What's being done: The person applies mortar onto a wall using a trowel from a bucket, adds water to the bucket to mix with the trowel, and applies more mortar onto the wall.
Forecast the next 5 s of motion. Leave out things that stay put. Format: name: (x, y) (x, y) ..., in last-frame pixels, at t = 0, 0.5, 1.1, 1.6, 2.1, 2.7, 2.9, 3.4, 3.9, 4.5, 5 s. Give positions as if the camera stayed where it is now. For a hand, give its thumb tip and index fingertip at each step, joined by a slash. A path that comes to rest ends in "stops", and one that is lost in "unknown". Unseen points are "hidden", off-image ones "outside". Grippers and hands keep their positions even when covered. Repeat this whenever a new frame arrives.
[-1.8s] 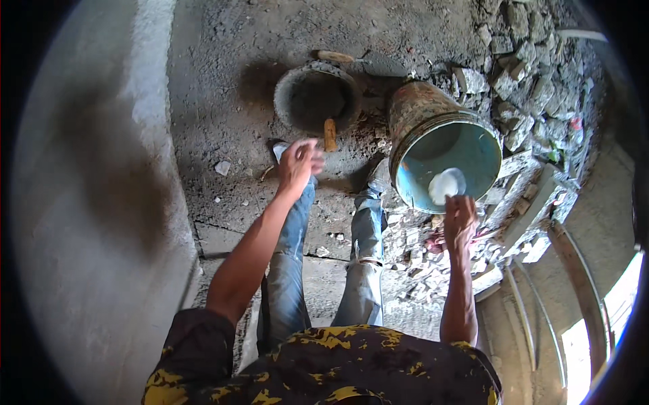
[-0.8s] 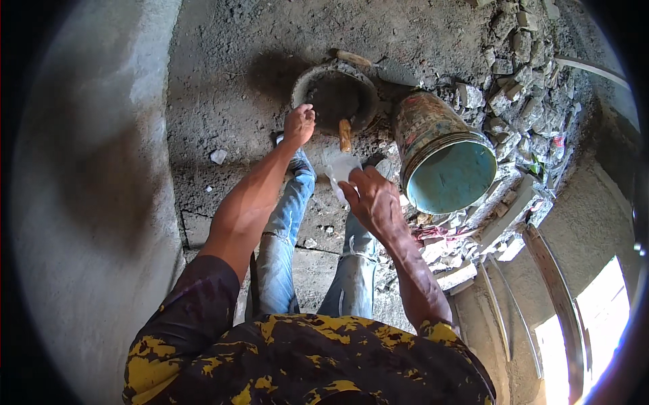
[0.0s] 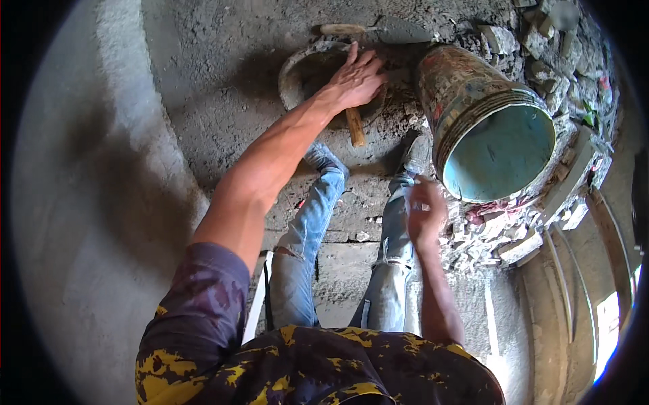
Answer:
small gray mortar bucket: (330, 85) (330, 85) (344, 92) (342, 95) (334, 101) (314, 115) (314, 115) (314, 115) (314, 115) (334, 102) (329, 106)
square-bladed trowel with wooden handle: (351, 108) (348, 122) (394, 145) (389, 117) (368, 140) (339, 72) (312, 93) (342, 153) (342, 111) (362, 92) (372, 103)
left hand: (370, 88)/(384, 73) (349, 90)/(355, 84) (298, 98)/(301, 75) (290, 96)/(291, 79) (292, 96)/(297, 89) (400, 171)/(404, 154) (335, 192)/(332, 180) (294, 218)/(292, 213) (295, 195)/(290, 187) (320, 109)/(313, 104) (336, 72)/(320, 45)
right hand: (412, 185)/(416, 174) (326, 139)/(343, 140) (383, 153)/(370, 156) (399, 136)/(396, 125) (359, 153)/(368, 156) (345, 95)/(360, 94) (335, 105)/(343, 94) (334, 154)/(335, 156) (344, 114)/(354, 121) (380, 93)/(382, 81) (375, 122)/(381, 120)

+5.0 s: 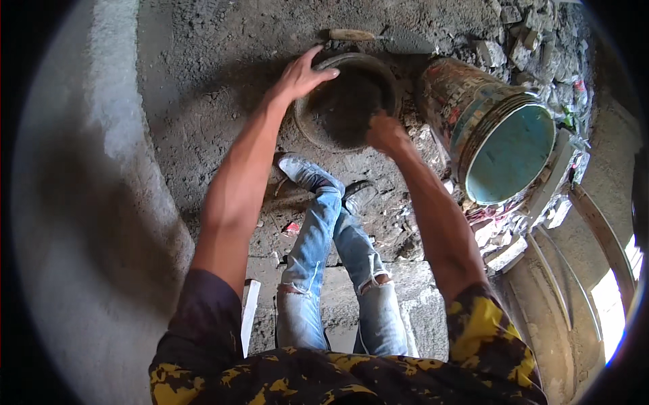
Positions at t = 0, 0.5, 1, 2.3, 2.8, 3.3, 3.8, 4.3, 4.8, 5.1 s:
small gray mortar bucket: (347, 102) (367, 117) (363, 128) (352, 127) (344, 134) (336, 132) (359, 127) (362, 138) (426, 243) (487, 388)
square-bladed trowel with wooden handle: (377, 107) (346, 139) (375, 142) (354, 151) (335, 148) (351, 125) (357, 144) (360, 138) (398, 180) (464, 219)
left hand: (337, 74)/(317, 46) (324, 120)/(322, 113) (343, 142)/(338, 130) (319, 150)/(321, 149) (308, 146)/(307, 139) (306, 148)/(312, 140) (332, 147)/(331, 145) (335, 155)/(335, 142) (346, 210)/(347, 182) (387, 290)/(394, 264)
right hand: (375, 130)/(379, 128) (342, 159)/(345, 158) (380, 169)/(388, 150) (357, 172)/(358, 173) (355, 169)/(357, 165) (366, 136)/(368, 126) (356, 167)/(361, 166) (379, 157)/(378, 149) (415, 214)/(416, 203) (472, 266)/(473, 260)

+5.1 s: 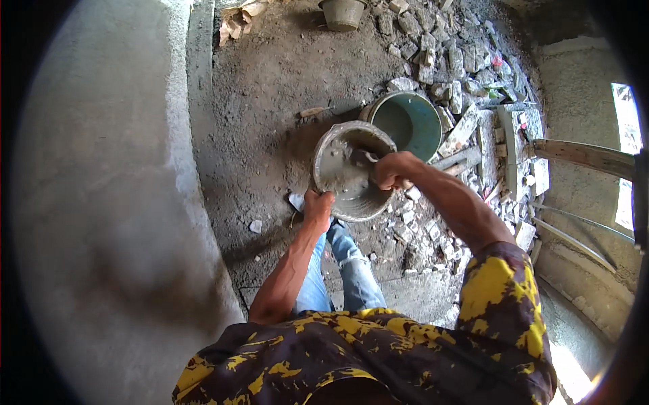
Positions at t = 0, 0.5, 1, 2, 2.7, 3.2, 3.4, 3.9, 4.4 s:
small gray mortar bucket: (354, 170) (379, 211) (406, 249) (451, 330) (467, 341) (492, 312) (506, 297) (534, 280) (549, 301)
square-bladed trowel with wooden handle: (367, 160) (362, 246) (393, 287) (432, 340) (459, 346) (491, 322) (503, 306) (531, 285) (547, 305)
left hand: (333, 198)/(332, 185) (342, 234)/(349, 216) (364, 253)/(358, 250) (441, 324)/(448, 318) (462, 332)/(466, 329) (488, 304)/(491, 300) (502, 291)/(504, 286) (528, 279)/(528, 274) (546, 300)/(548, 294)
right hand: (393, 187)/(396, 187) (372, 250)/(371, 254) (417, 282)/(418, 282) (425, 346)/(425, 350) (440, 356)/(444, 356) (476, 336)/(473, 336) (492, 320)/(490, 316) (520, 298)/(520, 299) (540, 316)/(538, 315)

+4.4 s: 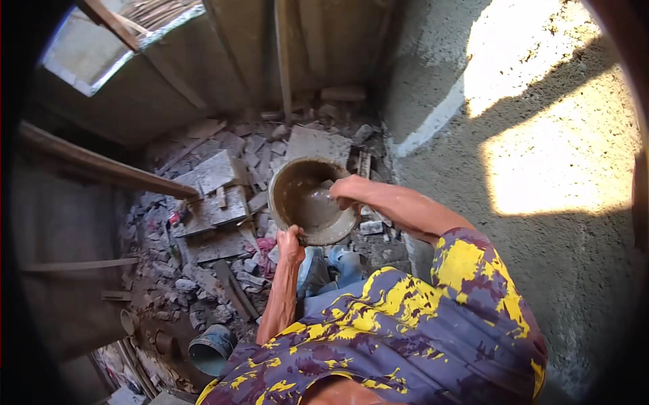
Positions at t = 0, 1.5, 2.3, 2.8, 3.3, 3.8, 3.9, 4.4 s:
small gray mortar bucket: (314, 200) (305, 93) (323, 73) (286, 106) (316, 98) (314, 99) (306, 108) (310, 111)
square-bladed trowel with wooden handle: (328, 189) (312, 87) (334, 87) (327, 78) (345, 81) (326, 104) (323, 102) (351, 86)
left hand: (301, 230)/(297, 218) (295, 108)/(292, 104) (309, 88)/(307, 84) (274, 116)/(271, 114) (301, 109)/(298, 108) (301, 109)/(297, 110) (295, 117)/(291, 117) (298, 120)/(295, 119)
right hand: (345, 204)/(348, 202) (332, 86)/(333, 85) (342, 93)/(346, 93) (347, 79)/(345, 86) (360, 85)/(361, 85) (336, 108)/(341, 111) (337, 106)/(338, 110) (363, 92)/(364, 94)

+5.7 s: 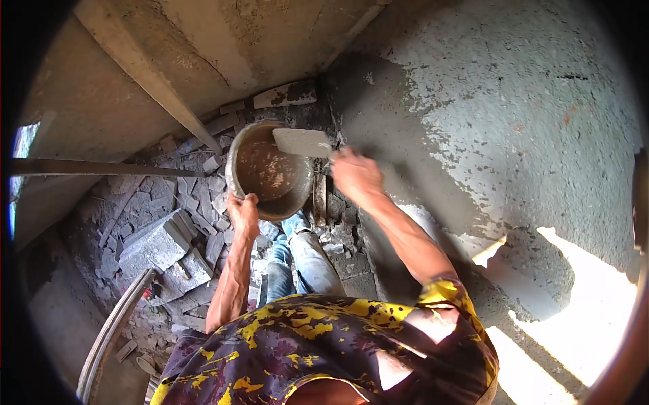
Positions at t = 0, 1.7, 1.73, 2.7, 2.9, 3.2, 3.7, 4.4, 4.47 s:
small gray mortar bucket: (270, 170) (256, 144) (251, 147) (258, 152) (242, 164) (245, 172) (278, 178) (251, 183) (259, 181)
square-bladed trowel with wooden handle: (317, 147) (277, 164) (272, 164) (288, 158) (268, 177) (438, 102) (310, 167) (459, 158) (432, 162)
left hand: (250, 198)/(245, 186) (246, 174)/(241, 164) (240, 177)/(236, 168) (241, 184)/(234, 170) (224, 196)/(218, 186) (227, 200)/(221, 185) (261, 200)/(254, 182) (232, 208)/(228, 198) (238, 206)/(234, 194)
right hand: (335, 167)/(339, 161) (302, 177)/(304, 171) (297, 180)/(300, 174) (304, 168)/(305, 163) (300, 188)/(301, 183) (439, 134)/(435, 135) (325, 184)/(325, 176) (457, 202)/(460, 190) (442, 209)/(449, 195)

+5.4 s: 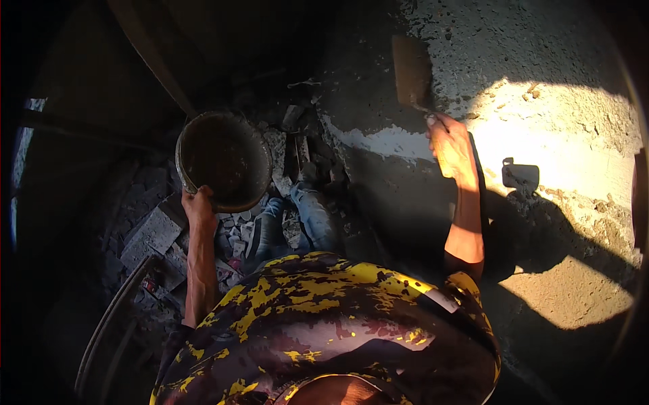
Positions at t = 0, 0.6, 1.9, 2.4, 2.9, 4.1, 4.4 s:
small gray mortar bucket: (223, 162) (243, 149) (217, 159) (202, 156) (250, 143) (268, 150) (238, 168)
square-bladed trowel with wooden handle: (417, 95) (273, 155) (236, 172) outside (284, 144) (301, 145) (258, 181)
left hand: (208, 189)/(201, 177) (225, 180)/(219, 159) (206, 197)/(197, 186) (196, 196)/(188, 185) (234, 172)/(222, 155) (256, 172)/(238, 149) (220, 205)/(212, 190)
right hand: (423, 121)/(421, 125) (286, 159)/(284, 153) (262, 174)/(260, 166) (448, 32)/(450, 25) (302, 154)/(297, 152) (313, 149)/(314, 143) (289, 195)/(287, 182)

